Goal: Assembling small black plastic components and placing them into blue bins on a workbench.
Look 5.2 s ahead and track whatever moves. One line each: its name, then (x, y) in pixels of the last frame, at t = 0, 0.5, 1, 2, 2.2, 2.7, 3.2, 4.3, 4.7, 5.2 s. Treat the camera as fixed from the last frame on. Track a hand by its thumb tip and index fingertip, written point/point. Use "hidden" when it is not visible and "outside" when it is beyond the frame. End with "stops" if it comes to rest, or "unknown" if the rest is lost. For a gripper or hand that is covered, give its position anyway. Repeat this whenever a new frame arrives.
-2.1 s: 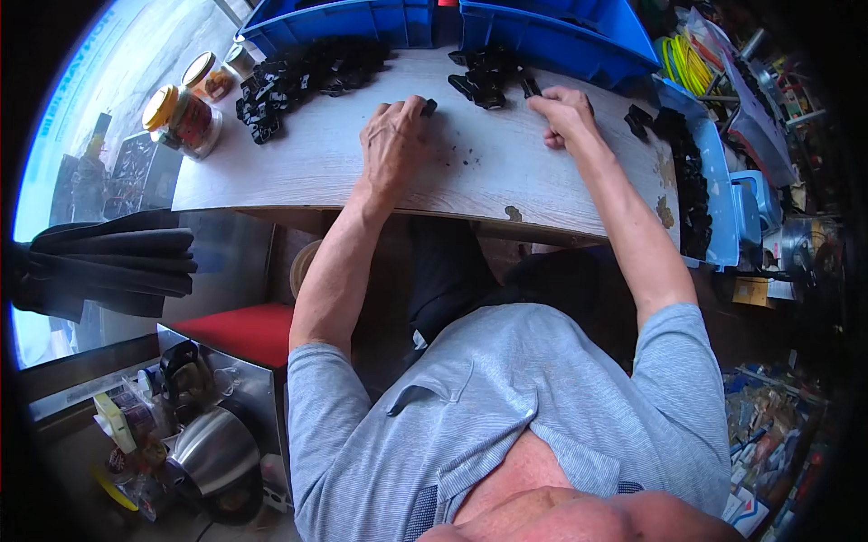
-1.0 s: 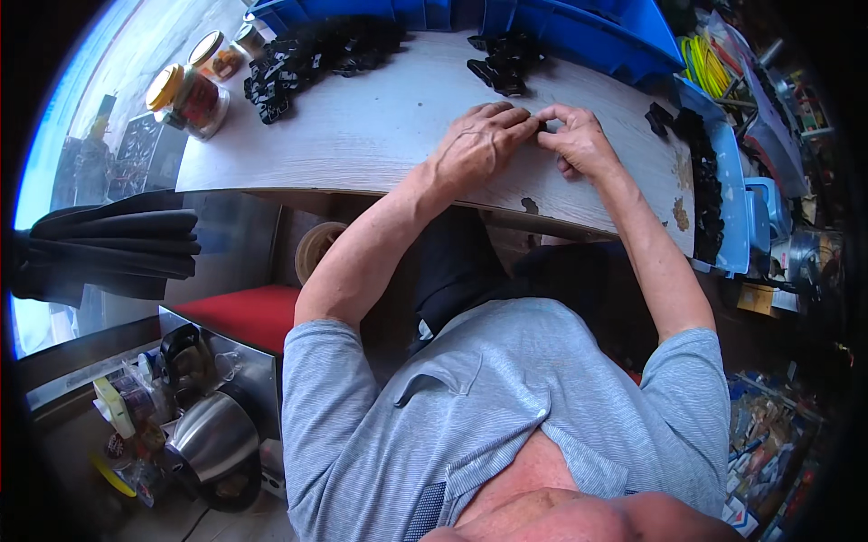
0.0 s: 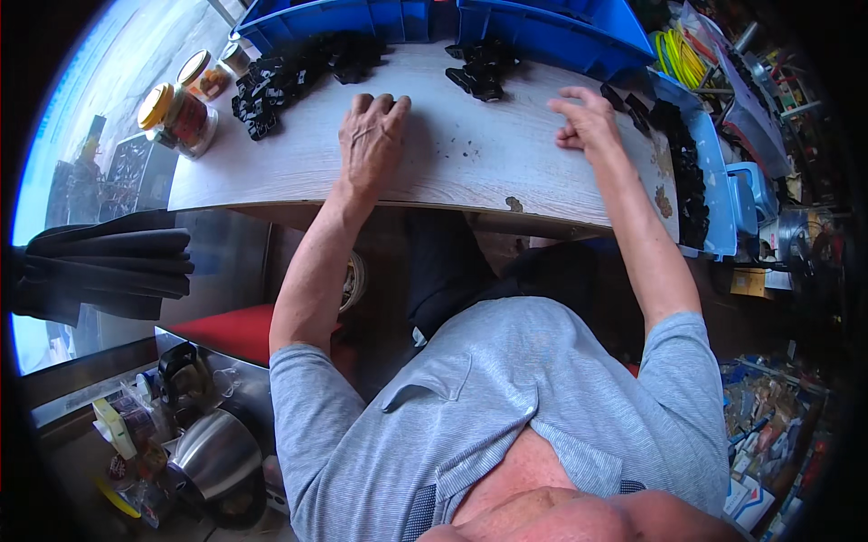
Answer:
small black plastic insert: hidden (421, 110) (451, 92) hidden hidden hidden hidden hidden hidden hidden
black plastic housing: hidden (502, 95) (499, 95) (488, 97) (483, 97) (479, 109) (501, 108) hidden hidden hidden
small black plastic insert: hidden hidden hidden hidden hidden hidden hidden (357, 92) (337, 103) (399, 108)
black plastic housing: hidden hidden hidden hidden hidden hidden hidden (512, 69) (515, 71) (489, 101)
left hand: (389, 124)/(406, 100) (408, 130)/(417, 103) (449, 103)/(441, 86) (470, 106)/(481, 92) (470, 110)/(479, 93) (458, 131)/(472, 108) (370, 83)/(355, 67) (351, 91)/(347, 91) (342, 98)/(333, 92) (397, 123)/(392, 101)
right hand: (551, 101)/(560, 92) (488, 104)/(497, 93) (479, 106)/(490, 93) (485, 112)/(486, 97) (484, 113)/(476, 92) (481, 120)/(476, 105) (504, 117)/(512, 112) (496, 76)/(508, 62) (514, 80)/(522, 78) (493, 110)/(497, 110)

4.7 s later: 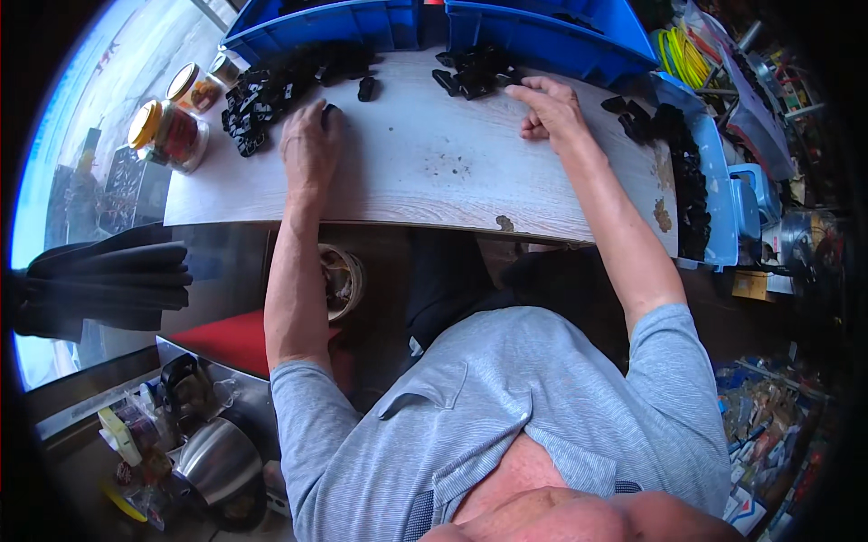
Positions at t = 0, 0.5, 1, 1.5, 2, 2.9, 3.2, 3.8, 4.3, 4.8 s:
small black plastic insert: (327, 115) (389, 121) (465, 113) hidden hidden hidden hidden hidden hidden hidden
black plastic housing: (510, 79) (481, 112) (479, 116) (486, 138) (490, 145) (530, 120) (596, 108) hidden hidden hidden
small black plastic insert: (366, 88) (366, 88) (366, 88) (366, 88) (366, 88) (374, 86) (365, 87) (404, 96) (430, 107) (465, 109)
black plastic housing: hidden hidden hidden hidden hidden hidden hidden hidden (514, 72) (503, 118)
left hand: (331, 110)/(323, 104) (387, 136)/(382, 113) (458, 123)/(461, 107) (465, 145)/(481, 126) (464, 160)/(490, 134) (366, 96)/(368, 79) (360, 99)/(353, 98) (393, 121)/(397, 98) (420, 123)/(422, 103) (452, 120)/(458, 102)
right hand: (508, 89)/(517, 85) (485, 123)/(490, 120) (472, 134)/(472, 129) (476, 154)/(472, 139) (479, 160)/(475, 145) (533, 130)/(539, 125) (592, 116)/(596, 115) (559, 95)/(566, 82) (500, 84)/(508, 63) (507, 132)/(513, 121)

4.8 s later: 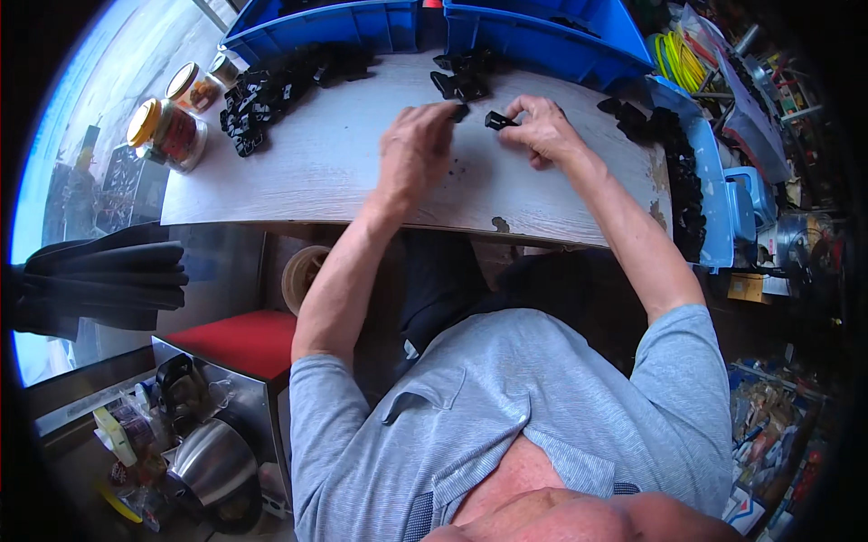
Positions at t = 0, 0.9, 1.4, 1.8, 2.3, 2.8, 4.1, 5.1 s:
black plastic housing: (499, 121) (513, 132) (508, 134) (550, 110) (630, 122) stops
small black plastic insert: hidden hidden hidden hidden hidden (370, 80) hidden (430, 114)
left hand: (448, 123)/(454, 104) (486, 149)/(510, 122) (484, 144)/(495, 116) (445, 110)/(443, 83) (451, 112)/(458, 96) (358, 95)/(367, 73) (406, 116)/(405, 103) (427, 131)/(428, 113)
right hand: (503, 134)/(509, 123) (510, 144)/(501, 131) (506, 144)/(505, 131) (545, 117)/(555, 115) (630, 121)/(637, 125) (558, 122)/(562, 120) (458, 114)/(464, 114) (468, 133)/(472, 130)

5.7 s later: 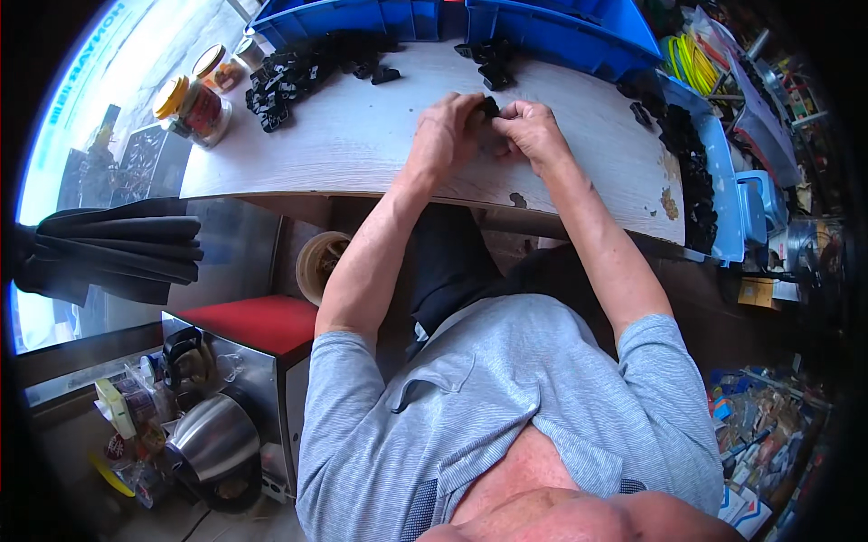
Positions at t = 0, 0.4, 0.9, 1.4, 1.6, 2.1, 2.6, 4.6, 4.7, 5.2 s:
black plastic housing: (491, 107) (489, 112) (490, 114) (486, 120) (487, 119) (520, 109) hidden hidden hidden hidden
small black plastic insert: (385, 75) (385, 75) (385, 75) (385, 75) (385, 75) (388, 72) (402, 84) (482, 98) (486, 99) hidden
left hand: (477, 117)/(479, 94) (468, 127)/(484, 102) (463, 131)/(485, 103) (460, 141)/(485, 112) (463, 138)/(480, 111) (377, 86)/(383, 68) (392, 88)/(388, 87) (467, 104)/(472, 86) (473, 109)/(483, 91) (481, 118)/(498, 102)
right hand: (487, 120)/(492, 121) (488, 121)/(494, 109) (487, 129)/(486, 110) (483, 132)/(481, 115) (482, 131)/(480, 116) (525, 118)/(532, 116) (614, 103)/(623, 100) (495, 110)/(500, 108) (494, 111)/(497, 109) (506, 124)/(498, 109)

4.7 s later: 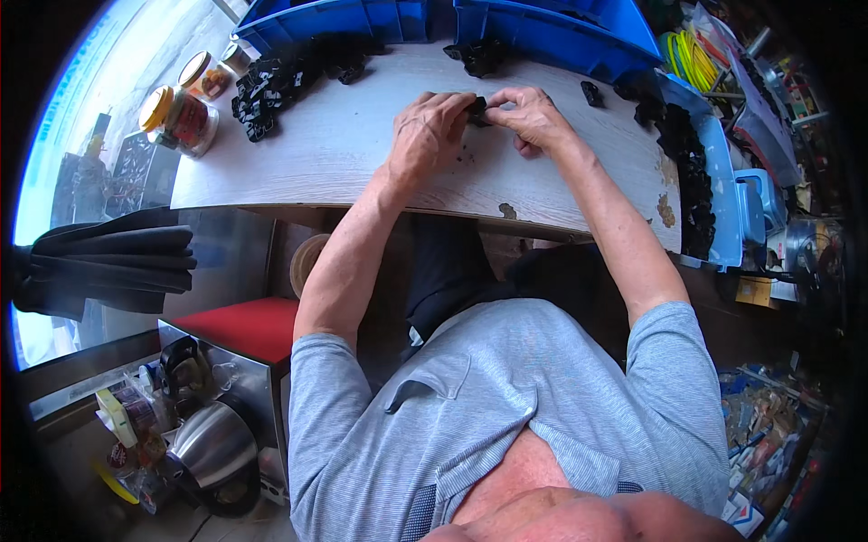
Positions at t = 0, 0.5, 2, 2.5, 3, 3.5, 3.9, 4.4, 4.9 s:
black plastic housing: (480, 119) (490, 116) (492, 108) (560, 90) hidden hidden hidden hidden hidden
black plastic housing: hidden hidden hidden hidden hidden hidden (519, 102) (529, 122) (529, 121)
black plastic housing: hidden hidden hidden hidden hidden (478, 76) (507, 106) stops
left hand: (463, 114)/(473, 95) (471, 123)/(489, 107) (362, 85)/(363, 68) (397, 117)/(401, 92) (395, 119)/(402, 91) (397, 115)/(400, 91) stops
right hand: (485, 116)/(489, 113) (497, 129)/(490, 112) (493, 122)/(503, 111) (563, 93)/(570, 95) (516, 62)/(526, 71) (487, 62)/(493, 72) (522, 86)/(526, 97) (531, 113)/(537, 113) (536, 127)/(529, 107)

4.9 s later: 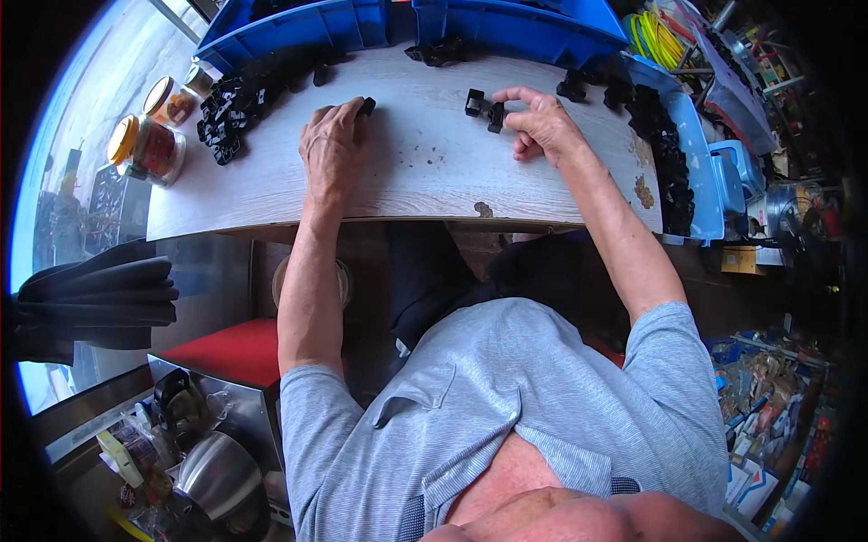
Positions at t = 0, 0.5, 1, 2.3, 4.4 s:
small black plastic insert: (366, 106) (367, 106) (470, 113) hidden hidden
black plastic housing: (496, 117) (479, 120) (482, 122) (478, 125) hidden
black plastic housing: (475, 102) (475, 102) (475, 102) (475, 102) (460, 84)
small black plastic insert: (321, 75) (321, 75) (321, 75) (321, 75) (417, 112)
left hand: (358, 121)/(359, 100) (362, 118)/(360, 100) (456, 122)/(465, 104) (448, 124)/(456, 97) (407, 126)/(408, 105)
right hand: (504, 122)/(494, 102) (492, 117)/(493, 113) (489, 132)/(486, 115) (489, 139)/(486, 122) (447, 96)/(475, 94)

